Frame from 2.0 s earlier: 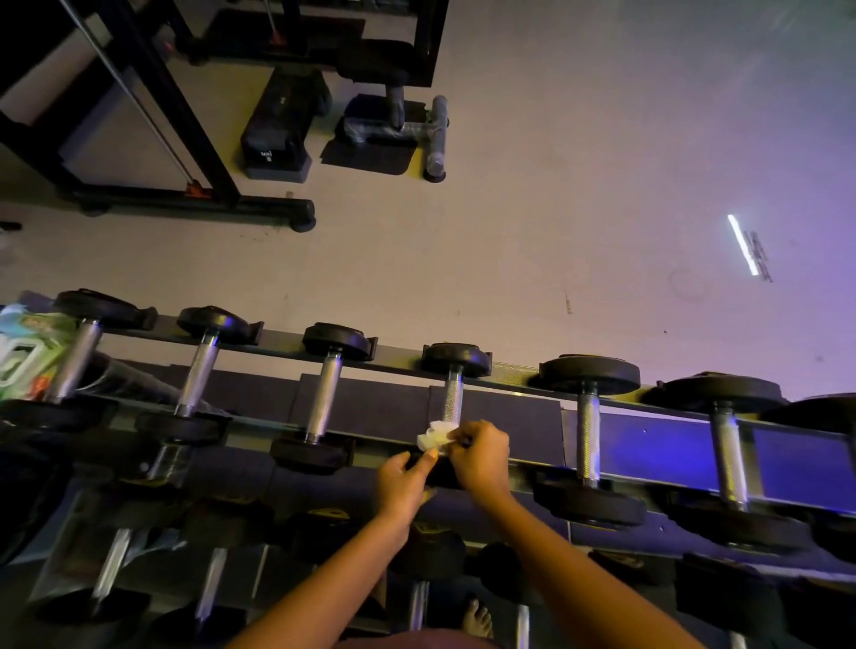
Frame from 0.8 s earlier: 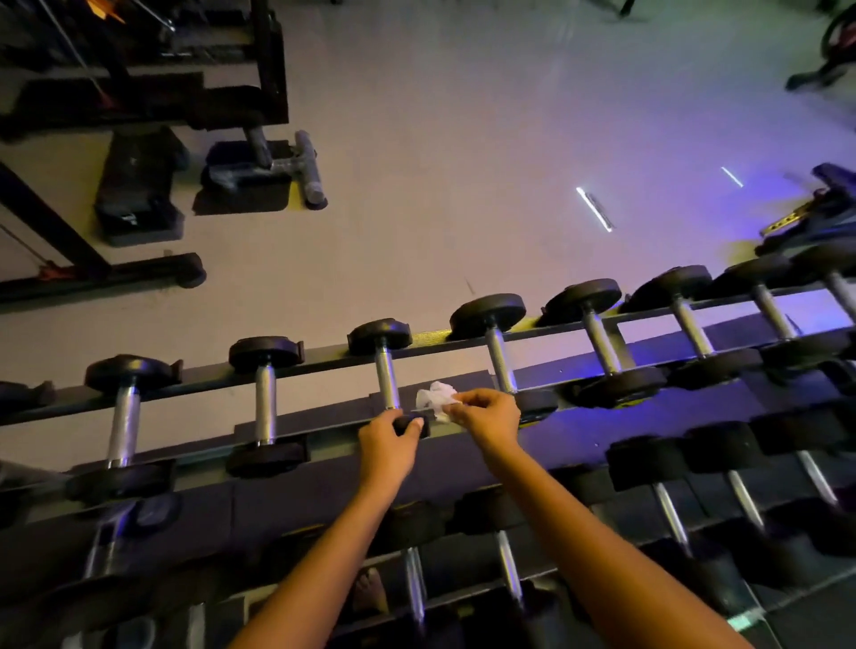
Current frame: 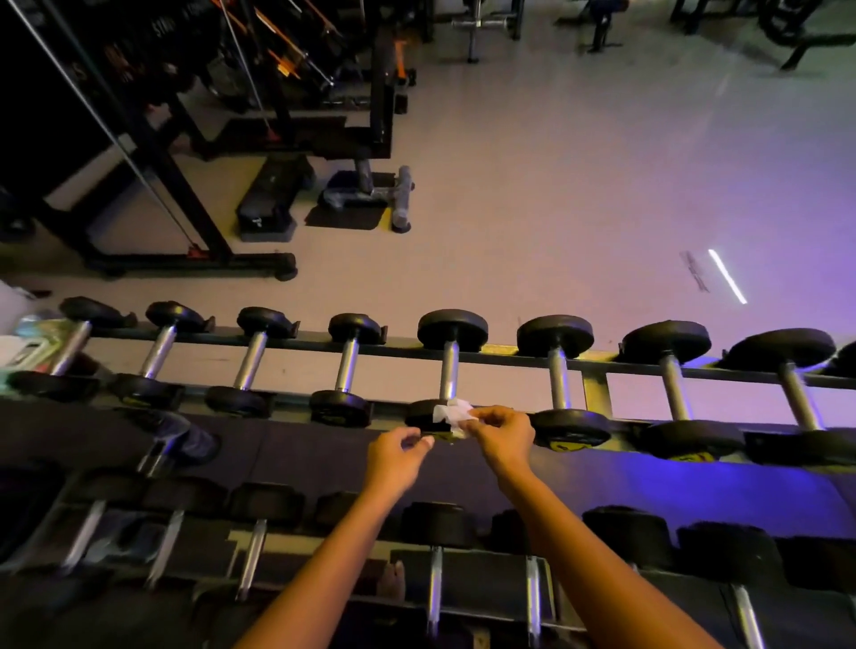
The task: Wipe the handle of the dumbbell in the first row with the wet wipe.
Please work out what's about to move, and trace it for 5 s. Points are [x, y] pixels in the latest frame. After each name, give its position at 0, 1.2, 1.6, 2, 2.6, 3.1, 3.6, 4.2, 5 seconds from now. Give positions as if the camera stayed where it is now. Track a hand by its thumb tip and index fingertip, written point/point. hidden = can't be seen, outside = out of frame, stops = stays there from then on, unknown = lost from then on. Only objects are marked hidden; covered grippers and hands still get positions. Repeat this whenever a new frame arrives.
white wet wipe: [453, 416] [439, 365] [438, 384] [442, 351] [442, 370] [438, 395] [437, 398] [443, 356] [439, 379]
left hand: [430, 436]/[419, 428] [434, 411]/[423, 395] stops
right hand: [463, 421]/[466, 415] [454, 362]/[451, 358] [450, 388]/[446, 386] [460, 350]/[453, 347] [459, 368]/[453, 367] [451, 390]/[455, 387] [447, 396]/[452, 391] [458, 363]/[455, 367] [456, 381]/[454, 382]

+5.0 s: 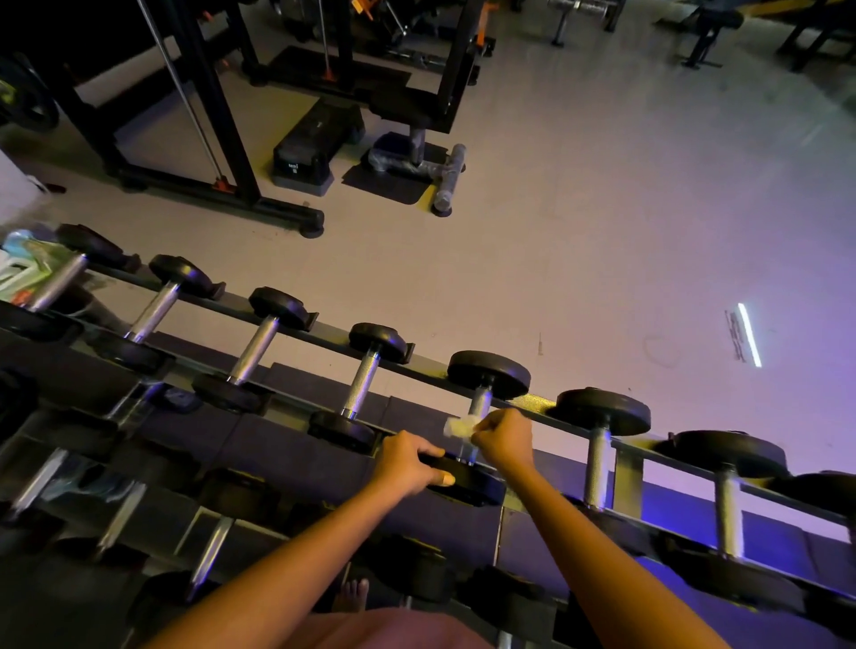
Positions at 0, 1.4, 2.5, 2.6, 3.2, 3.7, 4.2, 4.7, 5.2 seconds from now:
white wet wipe: [461, 428] [454, 443] [464, 426] [461, 431] [459, 448] [477, 397] [458, 450] [470, 405] [459, 447]
left hand: [452, 479]/[440, 448] [449, 479]/[440, 447] [430, 438]/[425, 451] [427, 445]/[422, 471] [451, 452]/[470, 469] [456, 450]/[457, 466] [463, 471]/[450, 465] [464, 471]/[449, 465] [465, 466]/[439, 461]
right hand: [481, 436]/[477, 436] [471, 441]/[472, 437] [482, 434]/[481, 432] [478, 434]/[478, 429] [476, 452]/[472, 448] [492, 403]/[492, 398] [474, 456]/[474, 454] [486, 412]/[484, 408] [475, 455]/[476, 456]

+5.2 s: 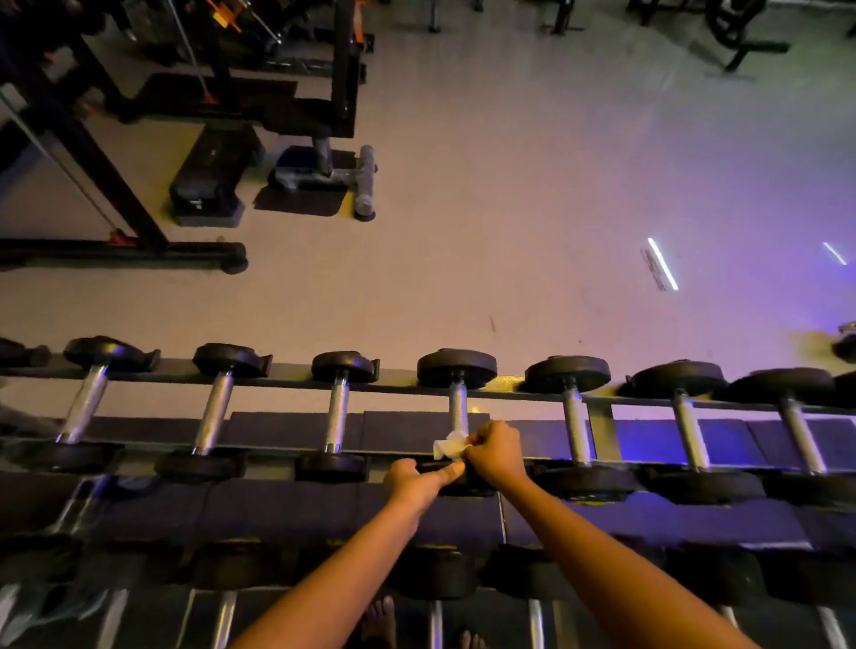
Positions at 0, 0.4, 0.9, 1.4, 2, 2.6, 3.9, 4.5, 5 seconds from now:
white wet wipe: [451, 447] [450, 445] [576, 461] [611, 456] [569, 393] [574, 430] [575, 399] [591, 421] [586, 415]
left hand: [462, 465]/[436, 467] [461, 464]/[440, 471] [575, 507]/[541, 487] [620, 479]/[573, 466] [604, 475]/[560, 464] stops
right hand: [467, 450]/[468, 451] [469, 443]/[467, 438] [597, 462]/[590, 455] [632, 454]/[624, 448] [589, 392]/[580, 388] [585, 431]/[585, 429] [584, 405]/[584, 400] [595, 418]/[590, 414] [587, 425]/[587, 422]

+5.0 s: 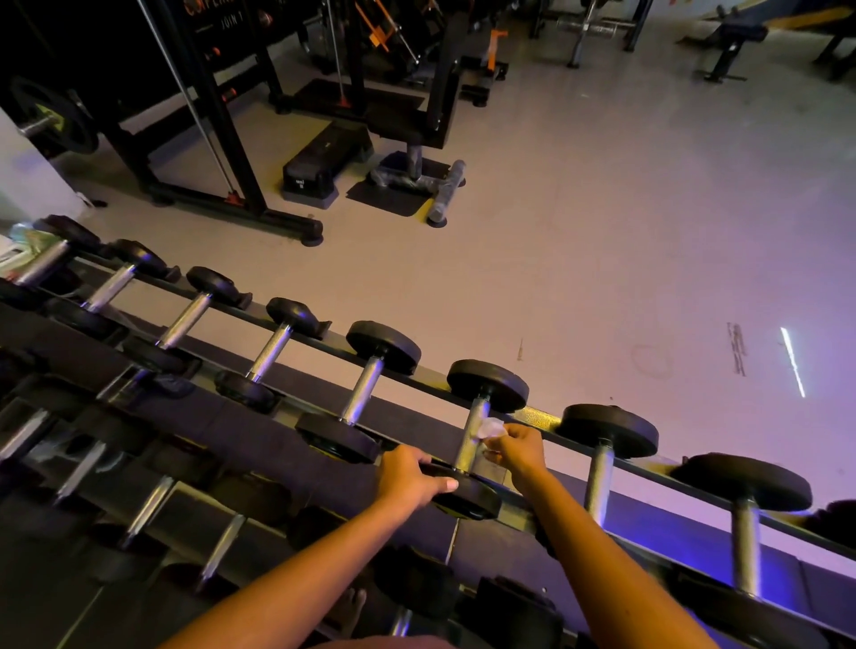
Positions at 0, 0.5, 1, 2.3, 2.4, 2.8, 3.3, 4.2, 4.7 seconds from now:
white wet wipe: [490, 430] [512, 421] [475, 413] [482, 412] [479, 408] [468, 462] [476, 421] [463, 456] [464, 458]
left hand: [455, 480]/[431, 459] [458, 482]/[433, 463] [452, 478]/[433, 459] [454, 478]/[430, 458] [453, 478]/[431, 459] [457, 479]/[433, 460] [453, 478]/[430, 456] [436, 465]/[429, 462] [445, 453]/[463, 486]
right hand: [488, 441]/[486, 436] [506, 439]/[503, 429] [485, 399]/[480, 412] [497, 409]/[493, 408] [487, 403]/[485, 406] [475, 465]/[476, 470] [482, 430]/[481, 436] [471, 467]/[471, 470] [473, 472]/[470, 472]

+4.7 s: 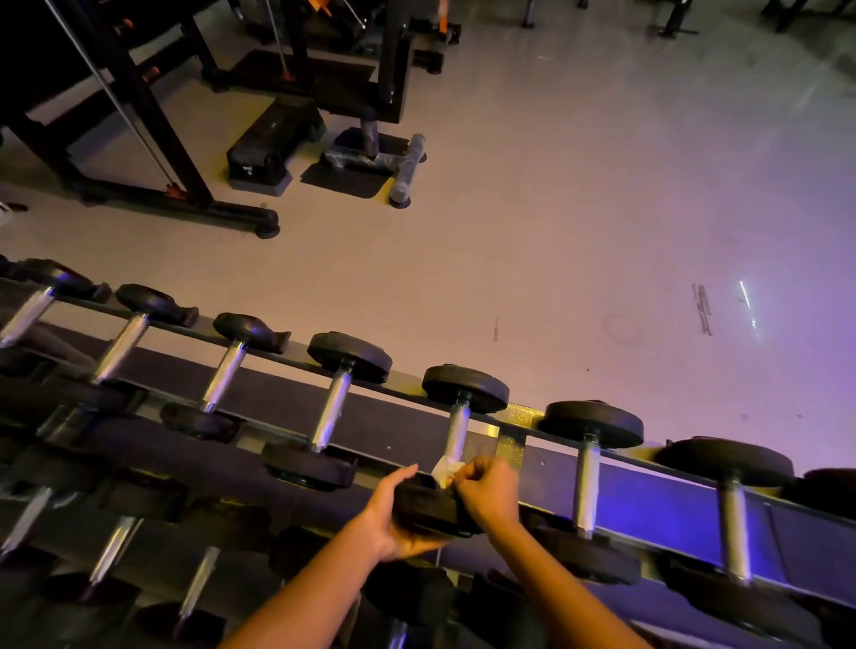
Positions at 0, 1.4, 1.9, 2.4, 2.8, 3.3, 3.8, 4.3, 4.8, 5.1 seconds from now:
white wet wipe: [447, 471] [451, 459] [449, 454] [458, 417] [445, 467] [444, 467] [467, 470] [599, 513] [590, 509] [591, 453]
left hand: [426, 471]/[449, 501] [401, 465]/[407, 482] [407, 455]/[420, 463] [406, 461]/[424, 471] [406, 462]/[424, 477] [406, 459]/[422, 477] [416, 456]/[422, 473] [573, 511]/[576, 535] [556, 487]/[548, 506] [552, 483]/[544, 503]
right hand: [457, 485]/[454, 486] [461, 467]/[464, 472] [455, 463]/[462, 469] [466, 422]/[469, 427] [456, 474]/[456, 483] [454, 475]/[457, 480] [467, 480]/[473, 485] [603, 514]/[610, 524] [602, 511]/[604, 505] [606, 451]/[599, 451]

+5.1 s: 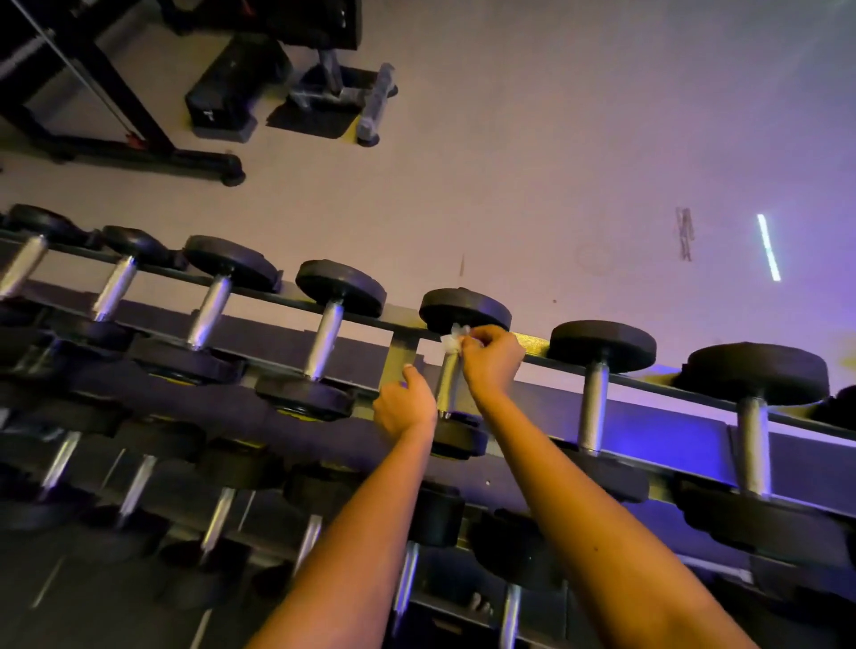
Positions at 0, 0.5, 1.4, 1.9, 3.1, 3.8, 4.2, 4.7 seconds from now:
white wet wipe: [455, 340] [444, 388] [469, 346] [464, 385] [473, 338] [465, 339] [475, 380] [472, 357]
left hand: [403, 365]/[407, 389] [413, 363]/[415, 390] [419, 361]/[423, 388] [420, 362]/[426, 390] [423, 369]/[432, 398] [424, 362]/[426, 394] stops
right hand: [469, 337]/[463, 338] [458, 397]/[450, 396] [473, 351]/[475, 345] [472, 398]/[469, 393] [471, 342]/[472, 344] [462, 333]/[466, 344] [475, 383]/[476, 394] [469, 369]/[466, 360]

